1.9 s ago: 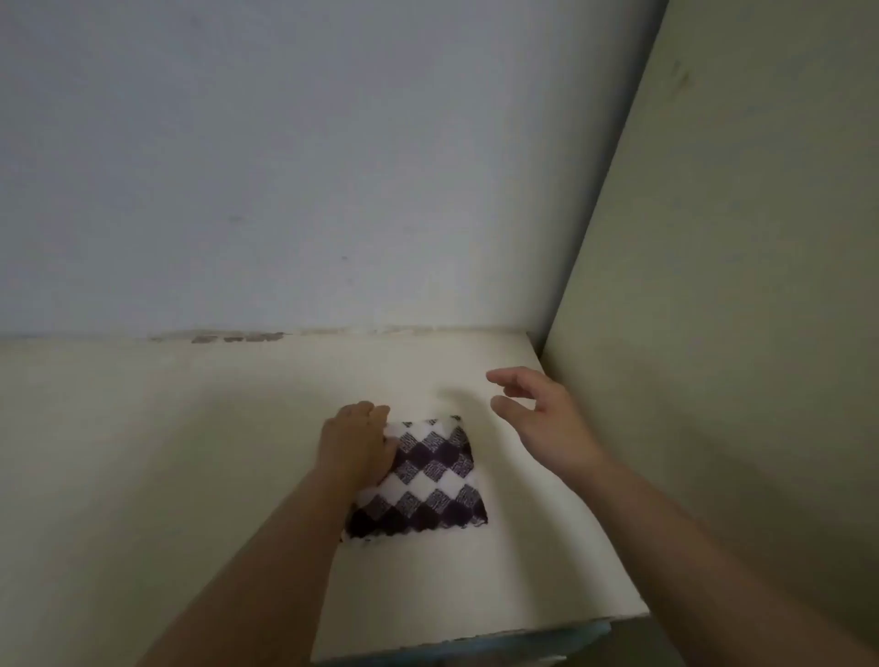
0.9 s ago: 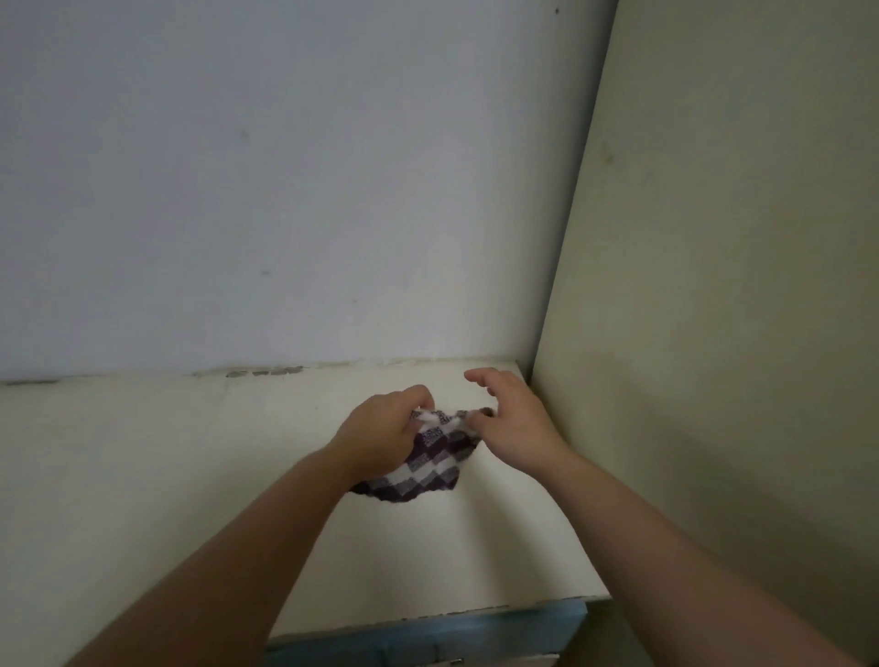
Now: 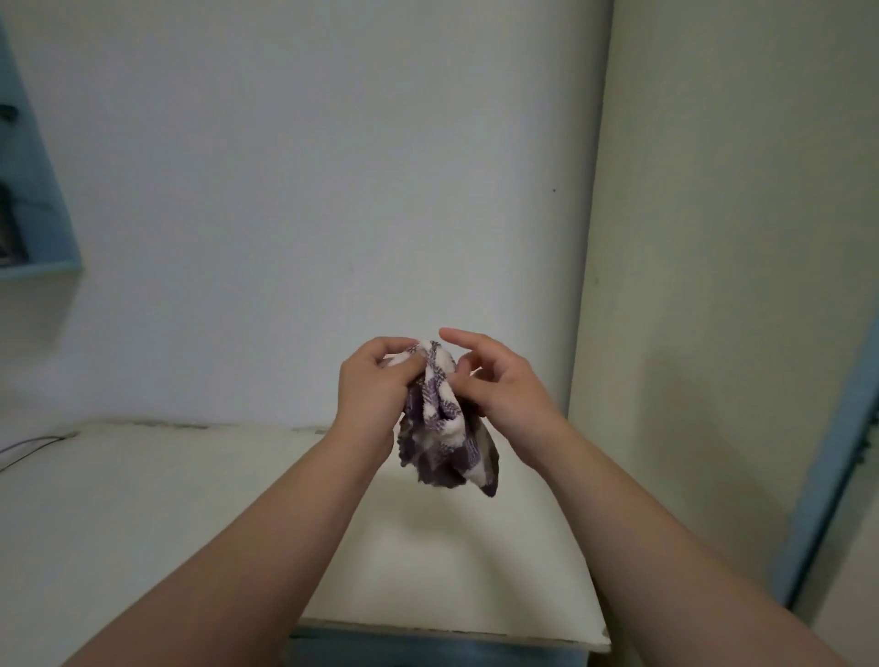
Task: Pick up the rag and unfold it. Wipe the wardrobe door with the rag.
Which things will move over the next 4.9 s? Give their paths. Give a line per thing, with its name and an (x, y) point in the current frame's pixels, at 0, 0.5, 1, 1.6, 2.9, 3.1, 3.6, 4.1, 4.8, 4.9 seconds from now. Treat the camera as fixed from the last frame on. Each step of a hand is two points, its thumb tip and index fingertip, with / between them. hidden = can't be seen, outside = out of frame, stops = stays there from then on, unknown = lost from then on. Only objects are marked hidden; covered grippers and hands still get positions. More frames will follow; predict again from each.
purple and white checkered rag: (439, 419) (455, 456) (559, 613) outside outside outside outside outside hidden hidden
left hand: (420, 355)/(422, 348) (451, 347)/(436, 338) (484, 404)/(475, 415) (798, 328)/(831, 346) outside outside outside unknown
right hand: (444, 380)/(437, 336) (441, 367)/(460, 351) (614, 460)/(678, 502) outside outside outside outside unknown

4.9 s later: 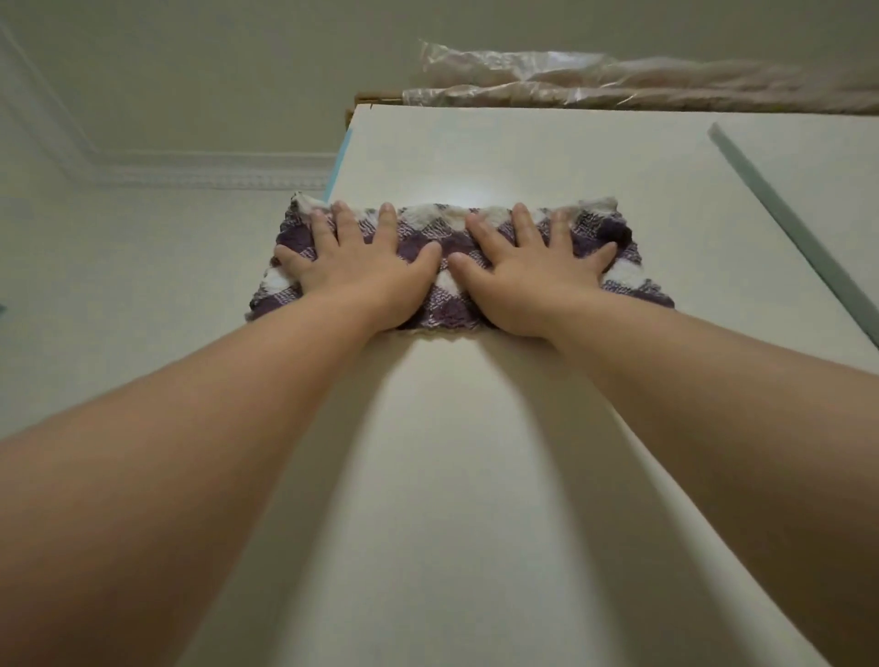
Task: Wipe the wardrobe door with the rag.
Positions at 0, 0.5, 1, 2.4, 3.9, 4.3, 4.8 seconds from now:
purple and white checkered rag: (456, 268) (629, 274) (636, 240) (608, 256) (464, 556) (492, 565) (714, 526)
left hand: (434, 241)/(385, 199) (614, 245)/(551, 199) (625, 215)/(569, 174) (614, 240)/(555, 192) (430, 543)/(365, 423) (480, 565)/(397, 420) (745, 536)/(609, 386)
right hand: (452, 251)/(469, 208) (635, 258)/(647, 215) (636, 224)/(654, 188) (618, 243)/(633, 196) (455, 535)/(497, 417) (497, 563)/(529, 434) (731, 528)/(741, 412)

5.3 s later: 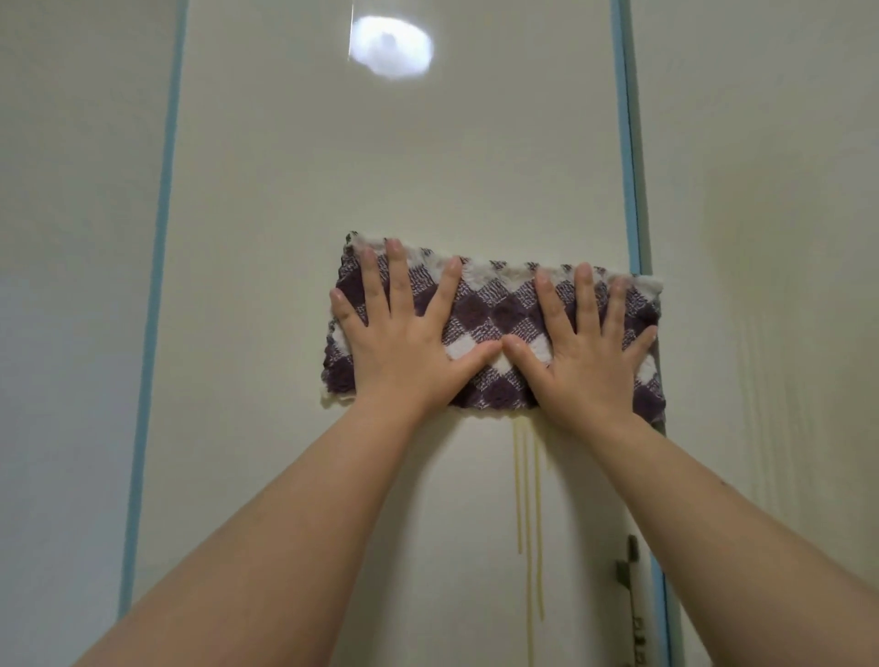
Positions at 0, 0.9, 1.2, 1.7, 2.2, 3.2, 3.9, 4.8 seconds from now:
purple and white checkered rag: (494, 334) (321, 359) (307, 441) (323, 489) (476, 477) outside outside outside
left hand: (503, 338)/(453, 249) (311, 368)/(254, 279) (295, 450)/(243, 362) (318, 488)/(269, 405) (475, 471)/(425, 392) outside/(263, 589) outside/(216, 654) outside
right hand: (509, 340)/(545, 271) (325, 361)/(364, 286) (313, 442)/(356, 370) (347, 495)/(382, 417) (494, 483)/(530, 411) (359, 656)/(392, 576) outside/(315, 640) outside

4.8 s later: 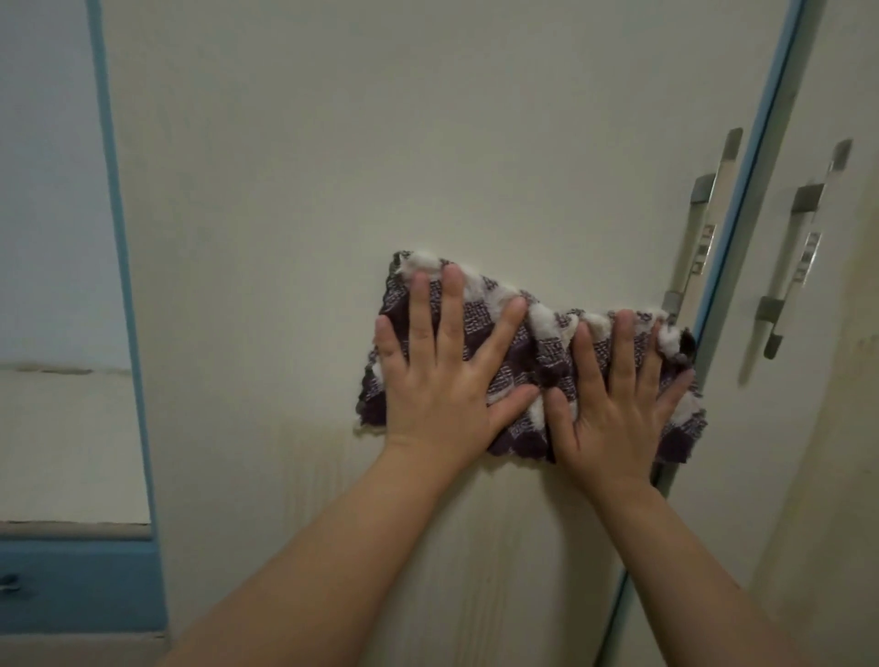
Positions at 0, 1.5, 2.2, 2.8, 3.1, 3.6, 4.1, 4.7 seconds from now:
purple and white checkered rag: (533, 374) (281, 436) (209, 493) (573, 524) (551, 563) (233, 581) (267, 625) (550, 654)
left hand: (539, 372)/(508, 286) (254, 460)/(183, 375) (201, 562)/(121, 480) (232, 528)/(152, 479) (176, 540)/(128, 485) (176, 613)/(141, 506) (214, 605)/(151, 548) (218, 635)/(166, 565)
right hand: (553, 377)/(587, 317) (217, 444)/(282, 350) (172, 510)/(159, 443) (540, 522)/(591, 457) (515, 559)/(569, 502) (181, 617)/(177, 538) (232, 643)/(221, 587) (525, 643)/(566, 594)

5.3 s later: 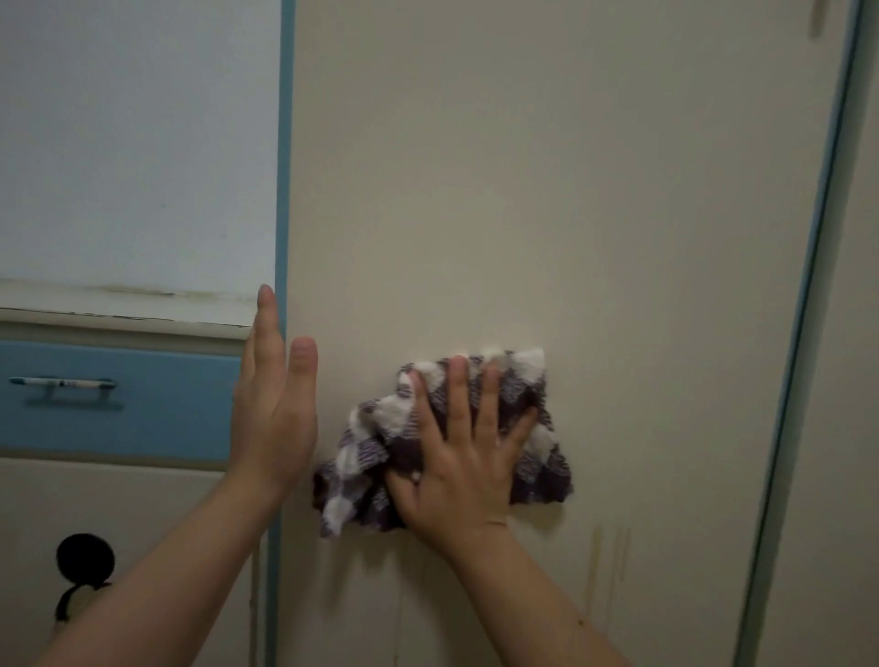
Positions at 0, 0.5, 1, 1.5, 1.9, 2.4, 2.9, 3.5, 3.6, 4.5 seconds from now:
purple and white checkered rag: (446, 440) (342, 497) (494, 545) (701, 561) (663, 602) (440, 593) (350, 634) outside outside outside
left hand: (299, 339)/(259, 280) (322, 402)/(277, 343) (335, 388)/(272, 356) (362, 405)/(269, 361) (361, 414)/(268, 368) (349, 566)/(278, 490) (299, 633)/(256, 549) (367, 604)/(306, 542) (368, 602)/(307, 542) (364, 608)/(304, 544)
right hand: (389, 453)/(420, 362) (286, 520)/(286, 438) (453, 560)/(440, 480) (649, 552)/(676, 478) (600, 582)/(648, 514) (378, 610)/(394, 529) outside/(282, 598) outside/(560, 625) outside/(619, 627) outside

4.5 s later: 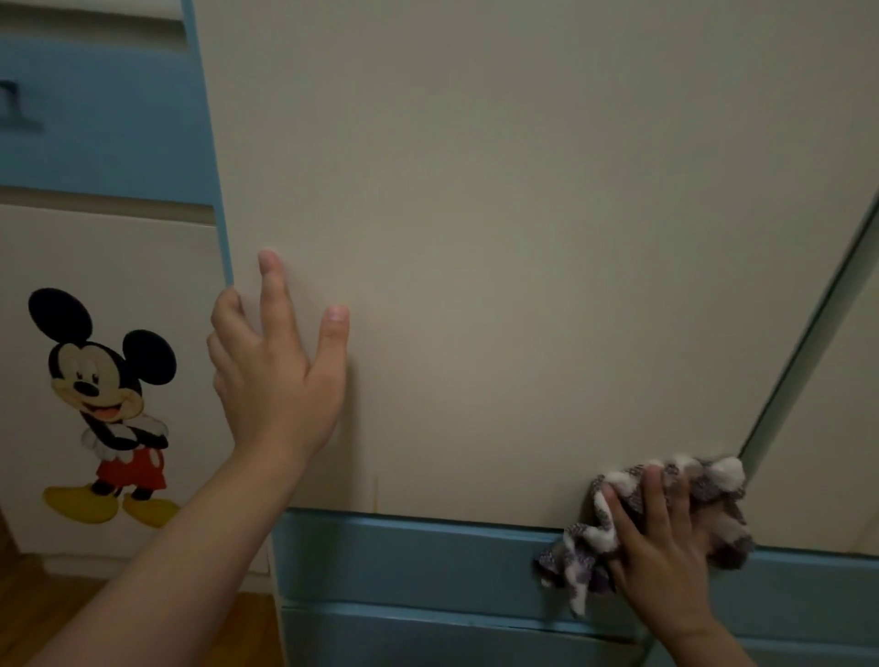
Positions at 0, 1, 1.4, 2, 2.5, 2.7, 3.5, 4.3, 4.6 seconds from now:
purple and white checkered rag: (648, 525) (328, 504) (379, 497) (305, 458) (383, 341) (500, 368) (361, 314) (494, 224) (697, 263)
left hand: (334, 307)/(261, 244) (308, 317)/(266, 252) (160, 354)/(216, 327) (179, 330)/(229, 307) (313, 291)/(254, 246) (299, 286)/(234, 257) (213, 258)/(161, 238) (309, 178)/(236, 142) (304, 170)/(238, 143)
right hand: (596, 518)/(600, 466) (303, 524)/(277, 479) (362, 515)/(324, 476) (290, 467)/(259, 438) (359, 364)/(320, 302) (469, 372)/(468, 301) (305, 354)/(269, 269) (452, 250)/(457, 132) (643, 247)/(744, 167)

